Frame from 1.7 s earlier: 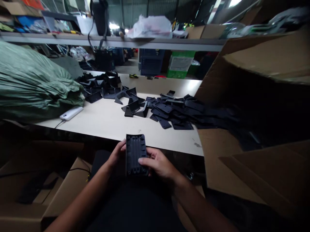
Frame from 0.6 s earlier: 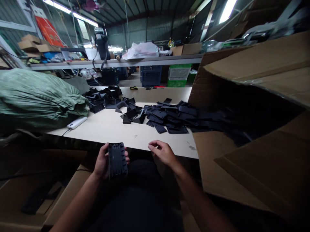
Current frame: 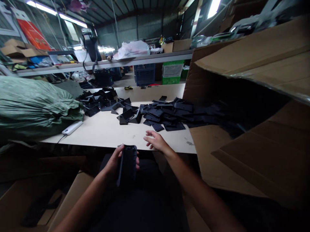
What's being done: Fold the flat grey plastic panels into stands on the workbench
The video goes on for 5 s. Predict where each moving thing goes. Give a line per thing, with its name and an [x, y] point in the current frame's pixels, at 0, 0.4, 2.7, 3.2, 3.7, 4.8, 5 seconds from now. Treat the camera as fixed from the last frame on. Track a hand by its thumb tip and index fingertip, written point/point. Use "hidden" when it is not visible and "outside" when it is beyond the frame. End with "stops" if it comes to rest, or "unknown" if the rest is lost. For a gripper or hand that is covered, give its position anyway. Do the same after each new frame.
grey ribbed plastic bracket: [127, 166] [118, 161] hidden [119, 145] [110, 144] [110, 137] [109, 136]
flat grey plastic panel: hidden hidden [198, 104] [162, 110] [137, 127] [116, 131] [115, 132]
left hand: [124, 144]/[138, 153] [116, 143]/[129, 151] unknown

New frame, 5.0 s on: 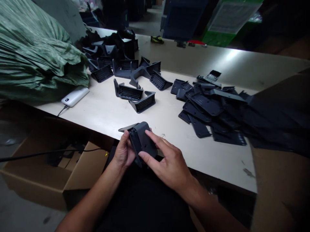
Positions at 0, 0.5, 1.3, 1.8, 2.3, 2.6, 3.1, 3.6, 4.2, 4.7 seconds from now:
grey ribbed plastic bracket: [134, 142] [135, 139] [141, 140] [134, 147] [129, 150] [130, 149] [132, 150] [131, 139] [142, 142] [137, 133]
flat grey plastic panel: [146, 141] [144, 146] [148, 157] [140, 160] [134, 164] [136, 164] [139, 160] [144, 152] [151, 144] [143, 128]
left hand: [128, 129]/[144, 126] [131, 130]/[146, 131] [136, 142]/[152, 131] [135, 126]/[135, 130] [131, 124]/[134, 127] [129, 121]/[132, 127] [131, 120]/[131, 130] [126, 113]/[128, 120] [133, 123]/[131, 135] [129, 120]/[130, 128]
right hand: [142, 153]/[145, 130] [139, 156]/[141, 135] [150, 138]/[145, 142] [142, 154]/[141, 152] [136, 161]/[135, 158] [135, 157]/[136, 158] [130, 167]/[137, 150] [154, 145]/[150, 153] [156, 128]/[159, 145] [165, 111]/[163, 117]

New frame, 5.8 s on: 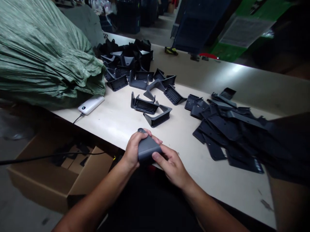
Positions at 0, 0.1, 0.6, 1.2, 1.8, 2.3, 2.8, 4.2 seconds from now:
grey ribbed plastic bracket: [146, 145] [145, 144] [137, 141] [143, 155] [148, 160] [145, 156] [152, 166] [147, 156]
flat grey plastic panel: [150, 155] [149, 155] [143, 153] [148, 165] [153, 172] [150, 166] [161, 165] [147, 171]
left hand: [147, 133]/[150, 135] [146, 133]/[149, 135] [135, 129]/[138, 131] [143, 143]/[148, 147] [147, 149]/[154, 153] [143, 143]/[147, 147] [141, 143]/[144, 147] [149, 144]/[155, 149]
right hand: [152, 152]/[147, 146] [152, 151]/[147, 141] [150, 152]/[144, 149] [145, 168]/[143, 160] [147, 179]/[149, 167] [154, 169]/[150, 160] [168, 154]/[163, 157] [150, 177]/[149, 174]

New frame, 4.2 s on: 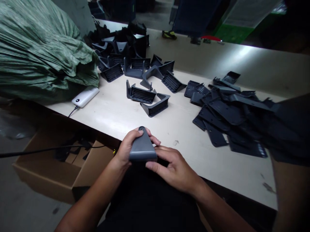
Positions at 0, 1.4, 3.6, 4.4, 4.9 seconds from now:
grey ribbed plastic bracket: [142, 144] [126, 146] hidden hidden hidden
flat grey plastic panel: [143, 158] [140, 148] hidden hidden hidden
white power bank: [85, 97] [85, 97] [85, 97] [89, 91] [105, 97]
left hand: [145, 132]/[151, 136] [114, 139]/[114, 154] [83, 107]/[83, 104] [89, 97]/[83, 91] [105, 107]/[99, 93]
right hand: [146, 164]/[146, 162] [152, 137]/[149, 138] [166, 126]/[168, 130] [165, 127]/[165, 130] [167, 126]/[165, 131]

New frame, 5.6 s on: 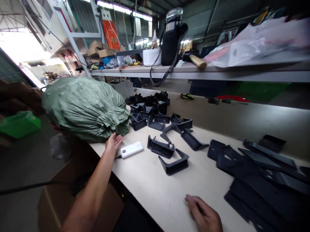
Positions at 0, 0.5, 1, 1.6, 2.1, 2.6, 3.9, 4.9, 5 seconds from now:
grey ribbed plastic bracket: hidden hidden hidden hidden hidden hidden [158, 167] [171, 200] [172, 206]
left hand: [114, 132]/[116, 133] [109, 121]/[110, 123] [87, 140]/[90, 141] [100, 143]/[98, 144] [109, 131]/[105, 129] [118, 123]/[116, 120] [148, 163]/[147, 163] [167, 195]/[169, 200] [164, 189]/[167, 191]

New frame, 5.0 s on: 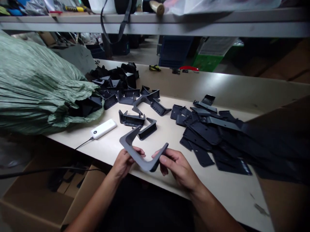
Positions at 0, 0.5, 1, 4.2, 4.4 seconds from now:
grey ribbed plastic bracket: [142, 159] [153, 157] [160, 166] [150, 183] [146, 178]
flat grey plastic panel: [223, 123] [223, 123] [223, 123] [218, 120] [216, 110]
left hand: [136, 150]/[140, 151] [143, 166]/[152, 163] [149, 173]/[157, 167] [146, 171]/[163, 191] [135, 166]/[154, 185]
right hand: [159, 157]/[153, 160] [161, 156]/[158, 159] [163, 157]/[159, 157] [216, 123]/[215, 117] [218, 120]/[216, 113]

